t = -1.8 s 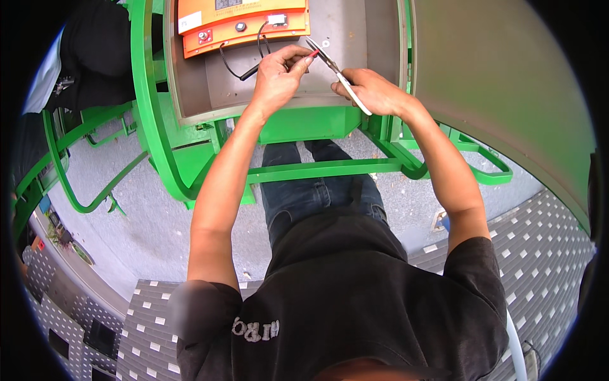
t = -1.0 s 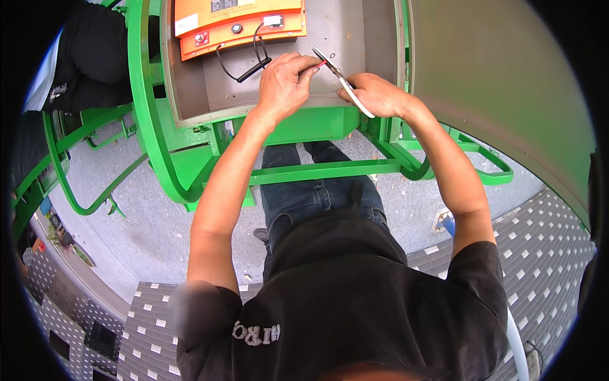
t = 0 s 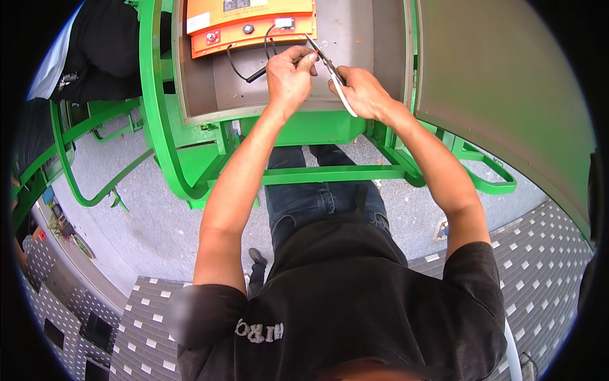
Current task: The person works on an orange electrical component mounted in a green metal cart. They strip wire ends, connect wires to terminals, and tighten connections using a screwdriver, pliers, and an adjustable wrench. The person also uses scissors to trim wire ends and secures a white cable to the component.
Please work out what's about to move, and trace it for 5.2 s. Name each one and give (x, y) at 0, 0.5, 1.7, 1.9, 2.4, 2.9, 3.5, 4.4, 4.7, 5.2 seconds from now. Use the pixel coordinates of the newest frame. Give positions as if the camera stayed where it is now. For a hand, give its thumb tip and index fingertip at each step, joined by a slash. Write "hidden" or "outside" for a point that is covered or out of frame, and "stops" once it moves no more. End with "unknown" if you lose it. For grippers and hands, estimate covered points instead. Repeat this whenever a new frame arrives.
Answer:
white-handled scissors: (331, 70) (320, 62) (309, 59) (311, 59) (317, 62) (342, 37) (321, 38) (343, 39) (344, 41) (354, 51)
red and black wire lead with ring terminals: (315, 54) (297, 74) (299, 74) (300, 73) (301, 78) (317, 58) (330, 67) (332, 67) (337, 70) (330, 63)
left hand: (313, 56)/(316, 58) (299, 49)/(306, 56) (290, 55)/(297, 62) (294, 59)/(301, 67) (299, 57)/(306, 63) (312, 65)/(316, 59) (328, 84)/(326, 80) (333, 79)/(332, 79) (331, 83)/(332, 80) (323, 70)/(319, 68)
right hand: (330, 82)/(342, 88) (316, 74)/(332, 73) (316, 64)/(324, 60) (317, 61)/(323, 54) (324, 71)/(334, 67) (325, 50)/(328, 56) (326, 52)/(335, 55) (335, 48)/(336, 53) (334, 51)/(344, 59) (340, 53)/(339, 59)

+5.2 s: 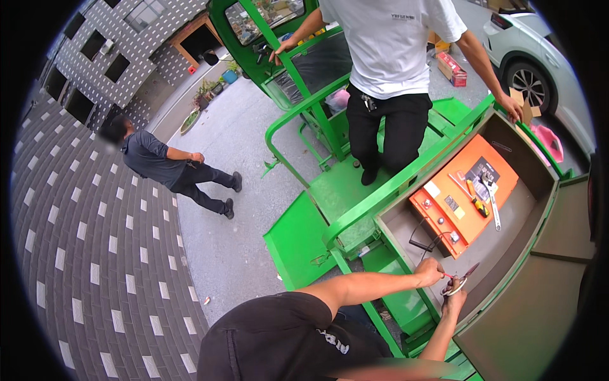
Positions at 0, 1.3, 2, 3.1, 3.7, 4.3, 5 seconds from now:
white-handled scissors: (462, 281) (461, 272) (446, 285) (446, 274) (444, 272) (445, 279) (441, 279)
red and black wire lead with ring terminals: (447, 276) (447, 278) (449, 258) (450, 260) (447, 257) (446, 262) (440, 264)
left hand: (442, 276)/(441, 273) (443, 282)/(441, 282) (447, 263)/(449, 265) (446, 268)/(449, 268) (444, 266)/(446, 268) (442, 269)/(440, 273) (438, 271)/(435, 278)
right hand: (456, 275)/(452, 278) (454, 271)/(450, 272) (433, 288)/(441, 299) (435, 282)/(448, 288) (437, 281)/(447, 285) (440, 281)/(444, 291) (437, 288)/(440, 295)

